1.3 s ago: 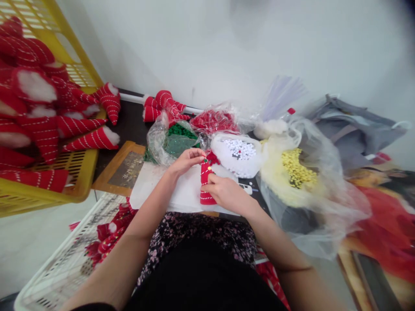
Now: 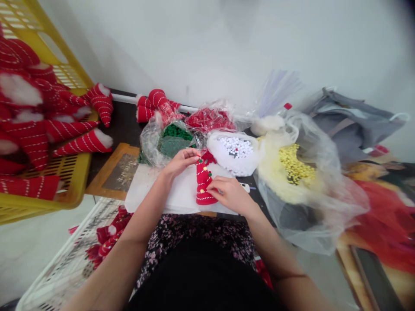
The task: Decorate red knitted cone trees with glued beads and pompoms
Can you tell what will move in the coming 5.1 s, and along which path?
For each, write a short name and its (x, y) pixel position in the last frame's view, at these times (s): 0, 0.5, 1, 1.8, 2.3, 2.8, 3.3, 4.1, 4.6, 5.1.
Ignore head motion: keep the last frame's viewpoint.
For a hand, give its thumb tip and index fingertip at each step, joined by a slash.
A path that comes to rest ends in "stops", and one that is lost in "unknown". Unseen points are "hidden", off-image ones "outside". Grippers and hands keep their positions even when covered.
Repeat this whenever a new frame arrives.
red knitted cone tree with green, yellow and white pompoms: (204, 184) (205, 185) (204, 187) (203, 192) (99, 244) (106, 238) hidden hidden hidden hidden
red knitted cone tree with white stitched stripes: (85, 143) (85, 143) (85, 143) (85, 143) (85, 143) (85, 143) (92, 143) (189, 177) (206, 173) (210, 174)
white hot glue gun: (243, 188) (243, 188) (243, 188) (243, 188) (243, 188) (243, 188) (240, 194) (264, 191) (267, 190) (272, 191)
small white pompom: (207, 190) (208, 189) (205, 190) (203, 199) hidden hidden hidden hidden hidden hidden
left hand: (200, 159)/(199, 158) (200, 159)/(199, 158) (200, 160)/(199, 158) (201, 165)/(200, 163) (78, 232)/(78, 227) (99, 205)/(102, 200) (98, 146)/(79, 141) (175, 181)/(175, 168) (206, 158)/(197, 151) (211, 156)/(210, 154)
right hand: (210, 189)/(207, 194) (209, 187)/(207, 191) (208, 177)/(206, 178) (224, 176)/(224, 178) (213, 170)/(213, 170) (247, 193)/(256, 201) (239, 203)/(247, 200) (247, 202)/(253, 198) (250, 200)/(256, 197) (252, 199)/(253, 199)

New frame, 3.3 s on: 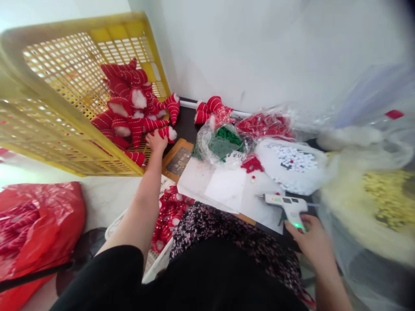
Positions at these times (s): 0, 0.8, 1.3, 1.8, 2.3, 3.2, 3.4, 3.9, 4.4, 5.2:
red knitted cone tree with white stitched stripes: (163, 134) (235, 174) (252, 175) (255, 177) (251, 173) stops
white hot glue gun: (290, 206) (328, 207) (331, 208) (339, 211) (320, 212) (298, 200) (291, 201) (295, 204) (295, 203) (294, 198)
left hand: (167, 136)/(157, 132) (223, 174)/(224, 163) (255, 160)/(245, 152) (261, 158)/(259, 157) (260, 159)/(259, 151) (259, 156)/(252, 153) (260, 156)/(252, 151) (260, 157)/(254, 150) (260, 158)/(254, 151) (261, 158)/(257, 154)
right hand: (286, 219)/(297, 220) (300, 218)/(309, 217) (304, 217)/(313, 218) (308, 217)/(308, 219) (297, 215)/(282, 214) (279, 204)/(271, 209) (275, 209)/(269, 213) (278, 211)/(274, 220) (279, 212)/(277, 224) (278, 205)/(275, 217)

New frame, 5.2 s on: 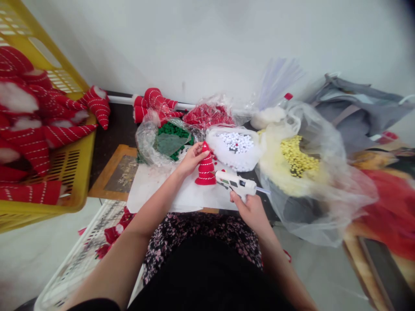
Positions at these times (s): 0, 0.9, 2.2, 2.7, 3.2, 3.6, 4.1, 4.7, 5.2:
white hot glue gun: (239, 185) (243, 182) (231, 191) (239, 184) (234, 181) (243, 181) (240, 178) (239, 178) (237, 177)
right hand: (231, 193)/(232, 203) (235, 187)/(232, 199) (225, 197)/(225, 194) (231, 191)/(229, 187) (226, 188)/(225, 185) (234, 188)/(231, 189) (231, 185)/(230, 196) (230, 184)/(227, 187) (228, 183)/(228, 193)

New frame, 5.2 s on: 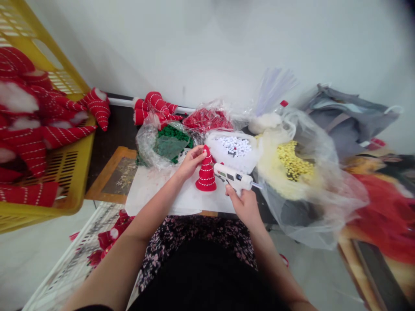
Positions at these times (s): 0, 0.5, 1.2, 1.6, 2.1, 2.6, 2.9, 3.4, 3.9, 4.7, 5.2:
red knitted cone tree with white stitched stripes: (206, 172) (207, 172) (220, 167) (219, 166) (207, 170) (207, 173) (207, 173) (201, 169) (203, 169) (204, 169) (193, 166)
white hot glue gun: (236, 180) (246, 174) (256, 175) (301, 181) (282, 180) (245, 171) (243, 172) (243, 191) (234, 189) stops
small yellow pompom: hidden hidden hidden hidden hidden hidden hidden hidden hidden (213, 172) (201, 168)
left hand: (207, 154)/(208, 150) (207, 153)/(207, 150) (214, 166)/(211, 159) (222, 151)/(213, 152) (209, 155)/(206, 153) (207, 157)/(206, 155) (208, 158)/(206, 156) (201, 153)/(200, 151) (202, 153)/(201, 151) (202, 154)/(201, 152) (193, 150)/(194, 147)
right hand: (227, 186)/(227, 196) (236, 180)/(233, 176) (240, 180)/(234, 186) (263, 182)/(253, 190) (247, 185)/(240, 191) (230, 180)/(229, 189) (230, 180)/(229, 190) (236, 196)/(246, 206) (227, 175)/(223, 173) (212, 171)/(210, 173) (216, 164)/(211, 162)

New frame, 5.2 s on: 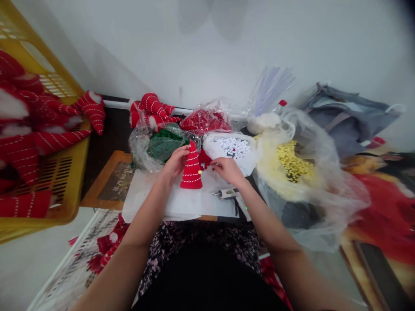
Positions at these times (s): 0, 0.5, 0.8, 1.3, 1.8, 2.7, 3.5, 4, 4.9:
red knitted cone tree with white stitched stripes: (192, 169) (199, 171) (199, 172) stops
small yellow pompom: (200, 172) (208, 175) (208, 175) hidden hidden hidden (211, 174) (211, 174) hidden
small white pompom: hidden hidden hidden hidden hidden hidden hidden (220, 157) (207, 178)
left hand: (191, 154)/(192, 150) (197, 157)/(196, 154) (198, 157)/(197, 155) stops
right hand: (216, 166)/(210, 165) (209, 169)/(206, 169) (213, 165)/(210, 165) (205, 169)/(200, 170) (206, 182)/(205, 184) (199, 172)/(196, 171) (231, 154)/(227, 149) (218, 159)/(219, 157) (281, 162)/(279, 160)

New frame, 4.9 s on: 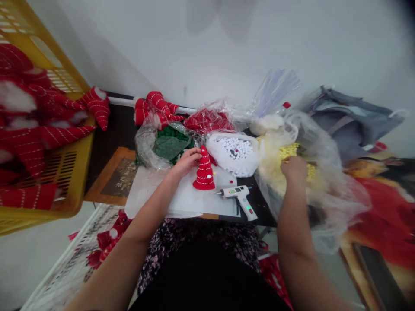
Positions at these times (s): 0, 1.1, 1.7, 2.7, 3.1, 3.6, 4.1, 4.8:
red knitted cone tree with white stitched stripes: (204, 171) (204, 172) (205, 172) (203, 173) (197, 170) (180, 187) (182, 188) (185, 188)
small yellow pompom: hidden hidden hidden hidden (208, 173) (190, 186) (193, 188) hidden
small white pompom: (209, 176) (209, 177) (209, 177) (203, 177) (200, 176) (182, 192) (185, 194) (188, 193)
small yellow pompom: hidden hidden (215, 160) (209, 163) (200, 158) (179, 174) (182, 176) (185, 175)
left hand: (203, 157)/(201, 155) (203, 158)/(201, 156) (204, 158)/(202, 156) (204, 159)/(203, 157) (195, 155)/(194, 152) (172, 170)/(171, 165) (176, 172)/(175, 168) (179, 172)/(178, 168)
right hand: (282, 163)/(280, 162) (289, 165)/(286, 167) (216, 161)/(214, 162) (204, 174)/(197, 176) (205, 149)/(200, 149) (186, 153)/(181, 150) (185, 152)/(179, 153) (188, 178)/(186, 176)

